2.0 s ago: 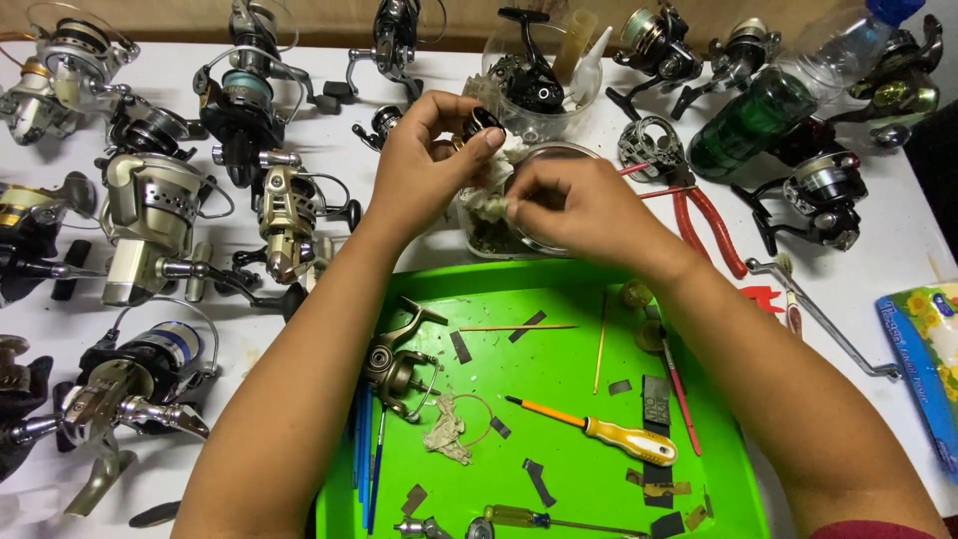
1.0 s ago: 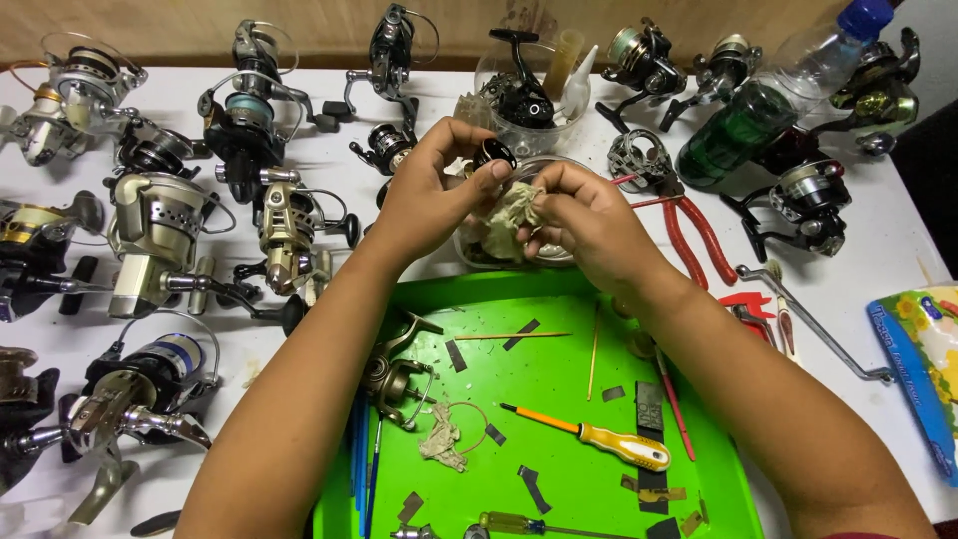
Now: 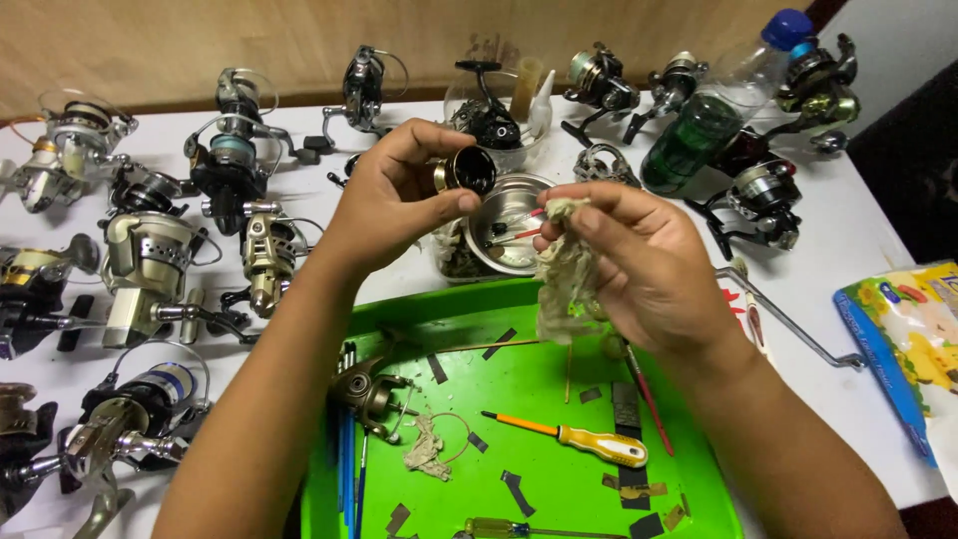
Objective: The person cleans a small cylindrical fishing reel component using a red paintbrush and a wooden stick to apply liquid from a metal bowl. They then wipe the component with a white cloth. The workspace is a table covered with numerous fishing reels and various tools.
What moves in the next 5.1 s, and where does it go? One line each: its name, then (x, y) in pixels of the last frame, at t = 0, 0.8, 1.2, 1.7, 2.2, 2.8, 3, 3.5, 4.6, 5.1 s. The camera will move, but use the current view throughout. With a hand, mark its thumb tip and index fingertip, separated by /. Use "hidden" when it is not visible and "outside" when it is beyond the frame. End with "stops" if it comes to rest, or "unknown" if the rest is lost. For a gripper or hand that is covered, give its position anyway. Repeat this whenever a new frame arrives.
small black and gold reel spool: (464, 172) (456, 306) (457, 316) (455, 313) (454, 314) (455, 309) (454, 307) (459, 313) (456, 314) (452, 303)
stained white wiping cloth: (566, 273) (519, 325) (498, 347) hidden hidden hidden hidden (509, 338) (512, 363) (499, 362)
left hand: (474, 199)/(466, 151) (470, 335)/(468, 281) (466, 336)/(470, 299) (463, 332)/(469, 294) (456, 331)/(467, 298) (459, 333)/(463, 290) (462, 332)/(463, 283) (460, 343)/(463, 290) (458, 337)/(465, 291) (459, 332)/(458, 281)
right hand: (574, 222)/(552, 198) (490, 332)/(475, 331) (499, 347)/(487, 325) (481, 334)/(468, 332) (475, 337)/(464, 331) (474, 328)/(477, 321) (477, 319)/(478, 312) (492, 335)/(488, 321) (482, 325)/(477, 322) (482, 322)/(473, 312)

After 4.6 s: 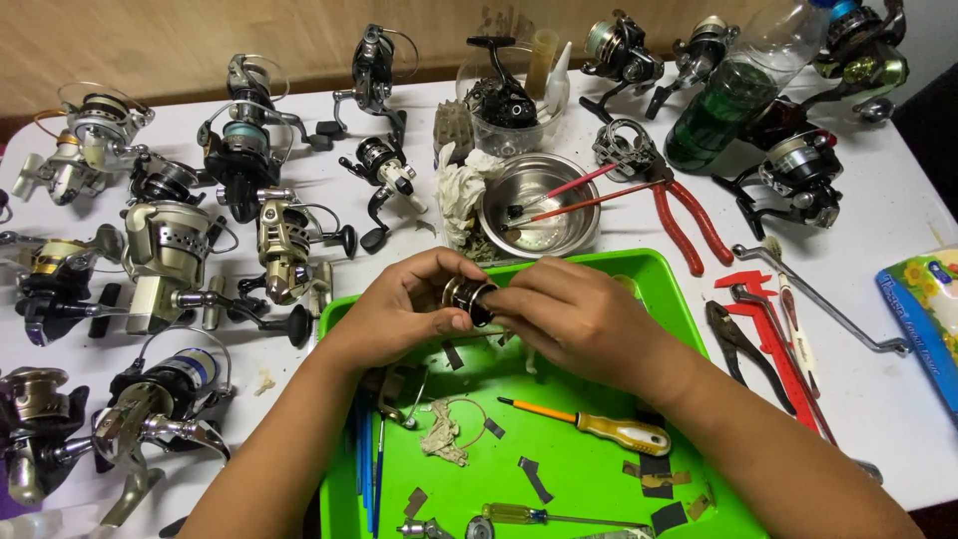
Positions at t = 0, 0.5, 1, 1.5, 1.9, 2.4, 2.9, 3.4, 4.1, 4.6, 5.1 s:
small black and gold reel spool: (469, 298) (464, 287) (471, 291) (480, 273) (481, 274) (480, 278) (480, 280) (480, 281) (476, 276) (483, 279) (491, 281)
stained white wiping cloth: (525, 347) (512, 347) (507, 336) (514, 339) (519, 341) (530, 341) (528, 343) (527, 346) (522, 336) (518, 329) (527, 338)
left hand: (471, 322)/(478, 275) (472, 317)/(470, 265) (480, 319)/(474, 276) (468, 285)/(479, 266) (475, 293)/(476, 248) (469, 296)/(482, 250) (472, 298)/(481, 248) (472, 298)/(481, 251) (470, 295)/(473, 244) (476, 300)/(478, 253) (483, 303)/(491, 269)
right hand: (494, 309)/(489, 306) (494, 306)/(485, 296) (495, 320)/(479, 309) (495, 299)/(487, 288) (500, 298)/(499, 290) (509, 288)/(499, 280) (507, 302)/(497, 292) (507, 306)/(493, 302) (506, 297)/(495, 293) (510, 297)/(499, 291) (510, 301)/(532, 267)

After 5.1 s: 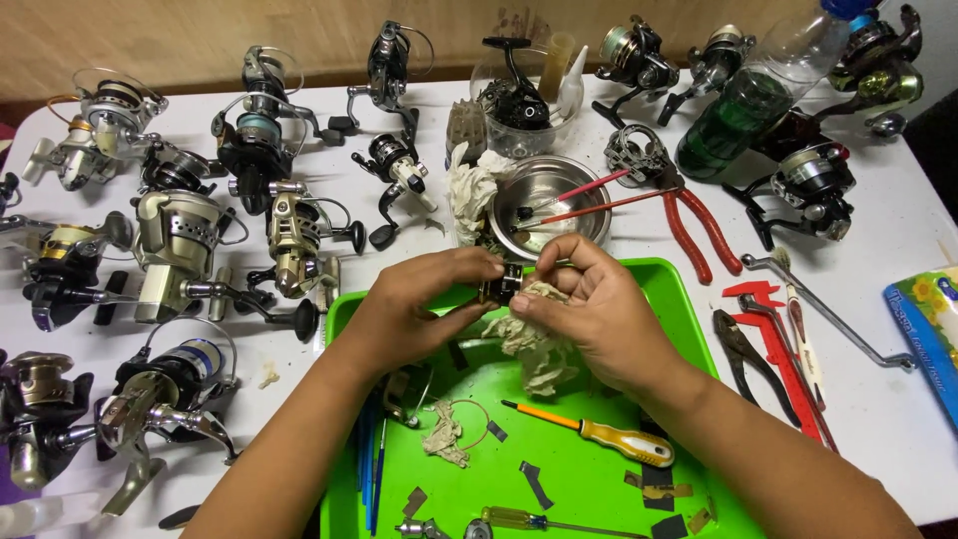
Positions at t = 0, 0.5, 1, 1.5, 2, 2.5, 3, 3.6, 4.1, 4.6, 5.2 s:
small black and gold reel spool: (501, 283) (493, 285) (487, 276) (489, 280) (489, 282) (489, 283) (489, 279) (493, 282) (484, 269) (493, 291) (491, 285)
stained white wiping cloth: (534, 341) (523, 331) (544, 303) (529, 321) (525, 327) (522, 331) (524, 327) (529, 326) (539, 311) (539, 319) (537, 326)
left hand: (493, 304)/(502, 271) (497, 308)/(503, 260) (494, 294)/(490, 245) (499, 301)/(492, 253) (499, 304)/(496, 255) (502, 305)/(498, 255) (500, 296)/(495, 249) (501, 299)/(499, 248) (492, 295)/(487, 237) (489, 308)/(498, 281) (495, 305)/(494, 272)
right hand: (519, 303)/(542, 270) (516, 303)/(535, 271) (535, 275)/(543, 242) (508, 293)/(500, 281) (511, 288)/(510, 275) (511, 286)/(514, 274) (510, 283)/(516, 266) (520, 271)/(523, 258) (534, 272)/(521, 251) (512, 282)/(512, 262) (510, 284)/(509, 272)

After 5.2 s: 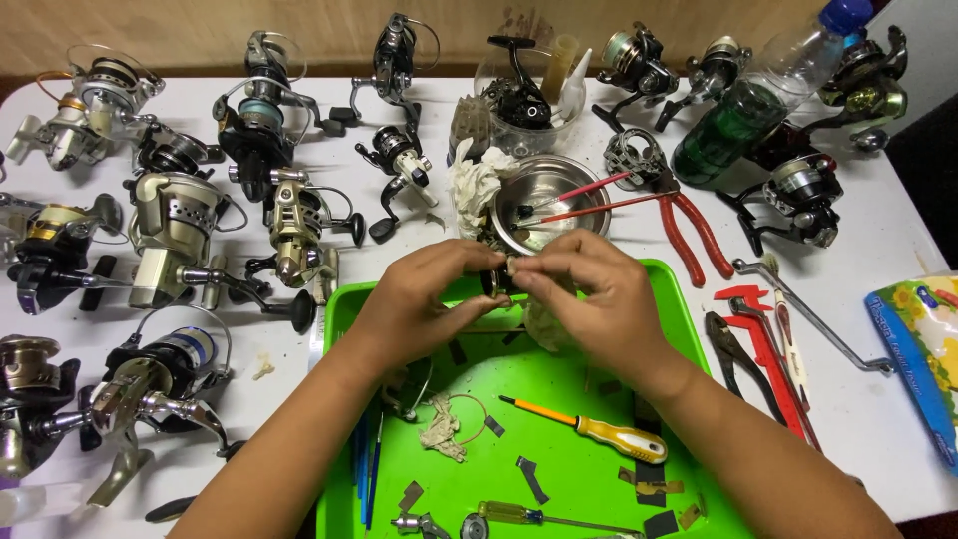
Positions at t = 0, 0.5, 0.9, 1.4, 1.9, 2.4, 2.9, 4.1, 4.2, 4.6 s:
small black and gold reel spool: (498, 279) (509, 286) (495, 261) (505, 274) (534, 288) (544, 289) (534, 288) (483, 259) (487, 260) (506, 271)
stained white wiping cloth: (543, 320) (537, 309) (522, 310) (524, 321) (567, 328) (576, 337) (566, 344) (544, 309) (559, 315) (543, 326)
left hand: (500, 299)/(502, 266) (502, 304)/(504, 266) (491, 288)/(487, 240) (500, 291)/(502, 254) (519, 305)/(529, 256) (536, 310)/(542, 266) (527, 304)/(534, 253) (478, 264)/(489, 218) (475, 258)/(486, 225) (487, 259)/(510, 231)
right hand: (518, 278)/(517, 266) (534, 250)/(515, 255) (526, 261)/(507, 242) (521, 271)/(508, 241) (555, 275)/(539, 260) (566, 278)/(558, 273) (557, 275)/(549, 262) (548, 269)/(535, 256) (553, 262)/(545, 247) (524, 284)/(523, 256)

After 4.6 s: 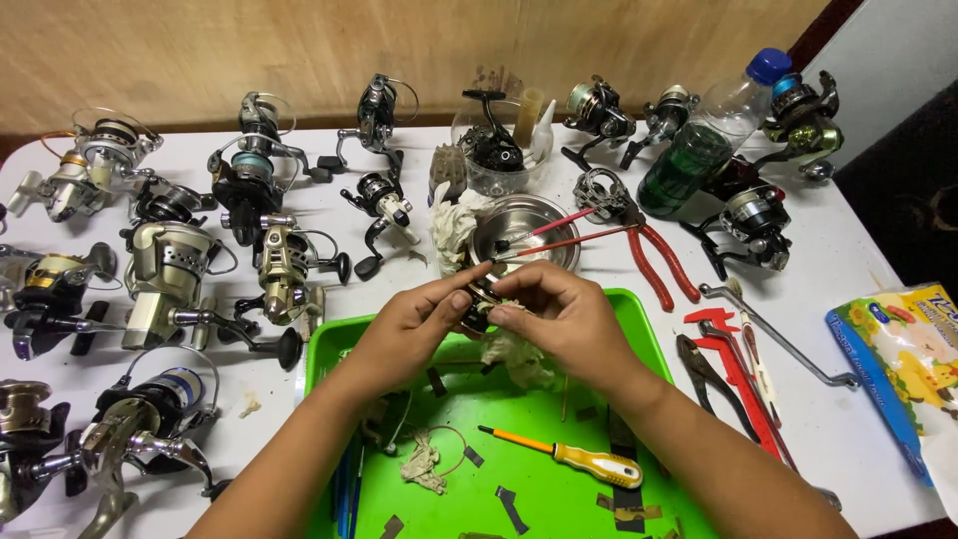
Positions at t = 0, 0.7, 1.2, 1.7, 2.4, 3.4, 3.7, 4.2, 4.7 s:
small black and gold reel spool: (481, 304) (479, 298) (470, 294) (475, 310) (490, 333) (466, 307) (479, 311) (477, 318) (478, 322)
stained white wiping cloth: (516, 355) (505, 356) (506, 346) (501, 334) (517, 341) (487, 353) (504, 371) stops
left hand: (461, 294)/(483, 267) (488, 330)/(480, 256) (477, 315)/(476, 261) (489, 328)/(483, 250) (498, 357)/(504, 275) (486, 307)/(479, 283) (494, 331)/(468, 295) (494, 336)/(463, 314) (498, 336)/(456, 321)
right hand: (497, 316)/(495, 290) (499, 311)/(509, 302) (498, 314)/(494, 292) (497, 327)/(489, 270) (511, 315)/(496, 302) (484, 316)/(476, 281) (494, 315)/(478, 285) (492, 311)/(479, 289) (494, 310)/(471, 287)

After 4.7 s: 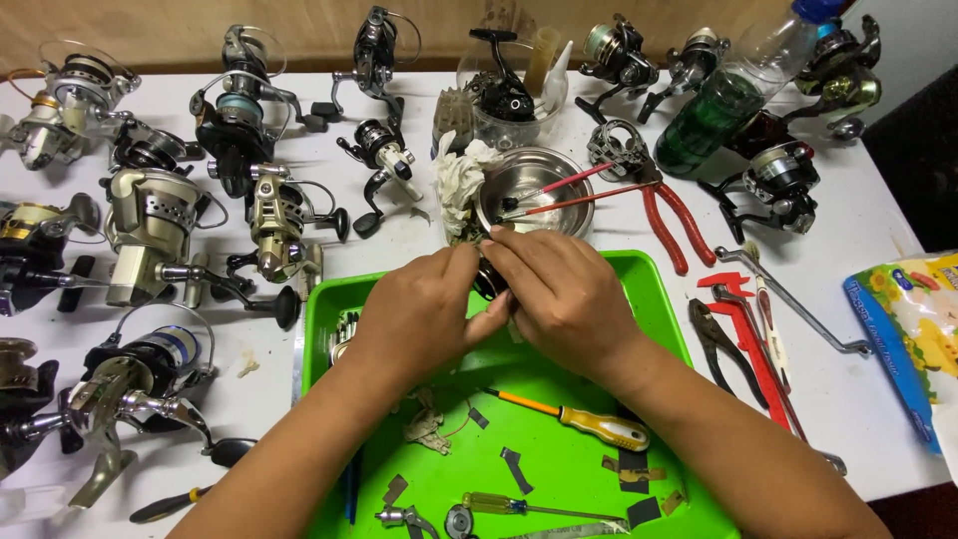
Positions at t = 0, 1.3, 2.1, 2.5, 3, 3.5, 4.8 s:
small black and gold reel spool: (488, 280) (476, 275) (464, 246) (470, 247) (483, 264) (482, 263) (491, 290)
stained white wiping cloth: (515, 329) (519, 321) (518, 317) (516, 288) (513, 301) (531, 282) (523, 327)
left hand: (509, 295)/(465, 279) (494, 277)/(472, 306) (441, 223)/(473, 280) (459, 251)/(487, 248) (489, 286)/(495, 222) (486, 281)/(502, 231) (490, 302)/(490, 275)
right hand: (507, 267)/(483, 241) (504, 262)/(490, 242) (509, 279)/(494, 277) (522, 248)/(509, 240) (511, 269)/(502, 248) (526, 256)/(516, 229) (508, 273)/(499, 269)

